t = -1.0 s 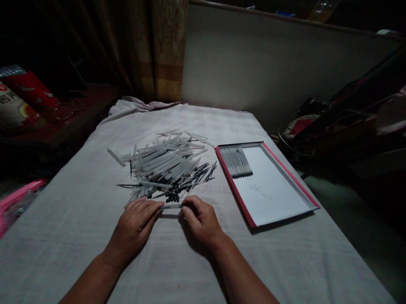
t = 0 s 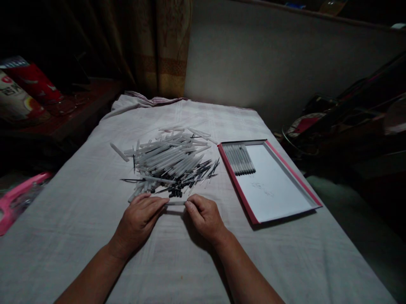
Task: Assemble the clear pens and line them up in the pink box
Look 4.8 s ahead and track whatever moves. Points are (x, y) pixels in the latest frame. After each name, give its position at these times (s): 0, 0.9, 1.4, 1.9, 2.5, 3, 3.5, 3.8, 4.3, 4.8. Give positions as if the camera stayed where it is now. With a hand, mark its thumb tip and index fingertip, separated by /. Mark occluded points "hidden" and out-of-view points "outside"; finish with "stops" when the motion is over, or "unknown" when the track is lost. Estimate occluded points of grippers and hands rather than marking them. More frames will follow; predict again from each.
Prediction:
clear pen with black end: (176, 203) (182, 193) (182, 194) (178, 198) (178, 207) (178, 203) (265, 152) (252, 156) (250, 159) (247, 158)
clear pen cap: hidden (142, 186) (151, 197) (158, 199) hidden hidden hidden hidden hidden hidden
left hand: (162, 209)/(169, 202) (148, 190)/(144, 187) (152, 200)/(153, 195) (155, 203)/(158, 197) (164, 210)/(168, 205) (163, 205)/(167, 201) (157, 201)/(159, 189) (157, 199)/(160, 190) stops
right hand: (187, 204)/(187, 213) (195, 195)/(194, 193) (197, 196)/(195, 194) (193, 200)/(188, 198) (190, 210)/(183, 212) (189, 206)/(182, 209) (270, 159)/(267, 156) (256, 161)/(254, 159) (254, 162)/(250, 159) (248, 165)/(248, 157)

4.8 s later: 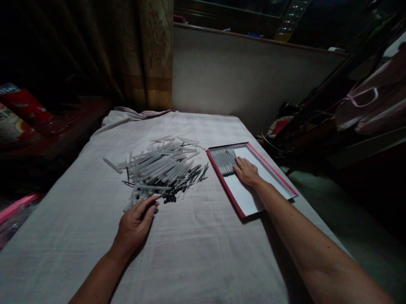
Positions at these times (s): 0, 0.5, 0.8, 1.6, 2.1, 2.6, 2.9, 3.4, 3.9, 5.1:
clear pen with black end: (233, 160) (232, 158) (234, 157) (231, 157) (242, 159) (239, 160) (237, 160) (233, 160) (237, 161) (237, 161)
left hand: (155, 207)/(157, 198) (155, 208)/(158, 198) (155, 208)/(158, 199) (156, 208)/(159, 199) (152, 207)/(155, 199) (139, 203)/(143, 196) (139, 202)/(142, 197) (138, 203)/(141, 196) (138, 203)/(143, 197) (157, 215)/(158, 199)
right hand: (234, 166)/(234, 159) (225, 175)/(226, 161) (230, 173)/(229, 161) (225, 167)/(226, 158) (255, 149)/(244, 152) (246, 167)/(241, 164) (243, 166)/(237, 162) (235, 159)/(230, 155) (184, 176)/(180, 174) (181, 189)/(187, 187)

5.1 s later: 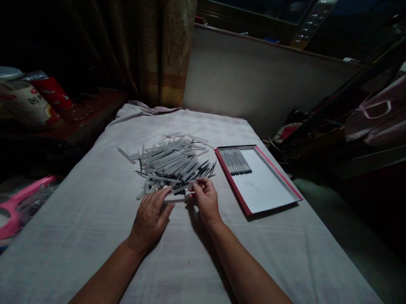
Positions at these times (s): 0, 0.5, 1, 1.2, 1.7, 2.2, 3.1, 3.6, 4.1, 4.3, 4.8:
clear pen barrel: (177, 191) (167, 192) (170, 193) (174, 193) (178, 199) (173, 198) (160, 193) (164, 196) (166, 197) (166, 197) (170, 197)
thin black ink refill: hidden hidden (209, 171) (217, 172) (212, 184) (196, 190) hidden hidden hidden hidden hidden
left hand: (170, 204)/(171, 189) (164, 201)/(167, 192) (167, 202)/(169, 193) (172, 201)/(174, 193) (173, 208)/(175, 201) (172, 204)/(174, 195) (156, 200)/(164, 188) (161, 201)/(167, 190) stops
right hand: (192, 182)/(197, 181) (206, 182)/(200, 179) (207, 178)/(203, 178) (213, 175)/(212, 174) (209, 182)/(212, 184) (189, 194)/(188, 193) (184, 196)/(185, 195) (185, 198)/(184, 195) (186, 195)/(188, 194) (183, 197)/(185, 195) (181, 200)/(179, 198)

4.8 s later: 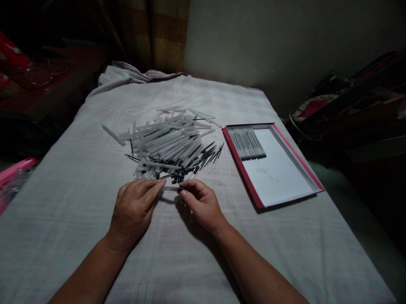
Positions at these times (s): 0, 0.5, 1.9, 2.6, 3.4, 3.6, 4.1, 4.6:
clear pen barrel: (166, 188) (170, 190) (173, 191) (174, 190) (175, 192) (176, 192) (177, 194) (185, 191)
left hand: (157, 193)/(165, 182) (160, 197)/(168, 187) (163, 198)/(171, 188) (163, 199)/(170, 188) (164, 200)/(173, 189) (164, 200)/(174, 189) (166, 201)/(177, 190) (152, 184)/(157, 177)
right hand: (180, 193)/(178, 188) (184, 193)/(178, 190) (186, 194)/(181, 191) (186, 193)/(182, 191) (186, 192)/(184, 197) (187, 192)/(185, 200) (182, 197)/(181, 188) (200, 192)/(196, 191)

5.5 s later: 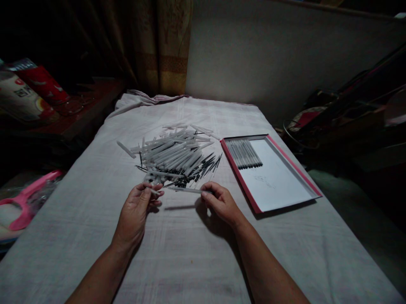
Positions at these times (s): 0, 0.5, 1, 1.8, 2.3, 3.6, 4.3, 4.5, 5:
clear pen barrel: (188, 190) (183, 194) (181, 195) (180, 195) (180, 198) (266, 146) (256, 152) stops
clear pen cap: (153, 191) (156, 192) (159, 193) (165, 194) (167, 198) hidden hidden hidden hidden
left hand: (153, 188)/(151, 188) (155, 188)/(153, 190) (159, 189)/(160, 190) (165, 194)/(166, 191) (169, 199)/(165, 207) (161, 192)/(163, 191) stops
right hand: (201, 195)/(201, 195) (196, 198)/(197, 200) (196, 198)/(195, 200) (195, 198)/(191, 200) (194, 200)/(191, 203) (272, 150)/(270, 153) (259, 154)/(257, 155) (265, 154)/(261, 153) (261, 159)/(258, 155)

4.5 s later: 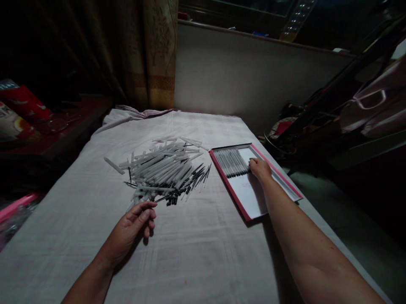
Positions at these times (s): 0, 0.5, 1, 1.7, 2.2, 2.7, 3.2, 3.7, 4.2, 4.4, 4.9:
clear pen barrel: hidden hidden hidden hidden (171, 169) (170, 177) (149, 199) (142, 203) (158, 208) (163, 207) (162, 209)
thin black ink refill: hidden hidden hidden hidden hidden hidden hidden (161, 202) (194, 179) (201, 184) (194, 191)
left hand: (152, 211)/(154, 207) (152, 211)/(154, 207) (153, 212)/(154, 208) (152, 213)/(156, 207) (129, 204)/(139, 209) (143, 213)/(143, 206) (145, 212)/(148, 202) (145, 210)/(146, 200) (156, 217)/(160, 206) (158, 219)/(162, 208) (159, 219)/(163, 209)
right hand: (250, 162)/(248, 161) (248, 167)/(245, 163) (247, 165)/(244, 162) (171, 178)/(168, 177) (165, 179)/(163, 178) (177, 172)/(179, 165) (158, 200)/(157, 196) (159, 207)/(161, 204) (189, 187)/(191, 180) (187, 190)/(192, 189) (176, 199)/(179, 197)

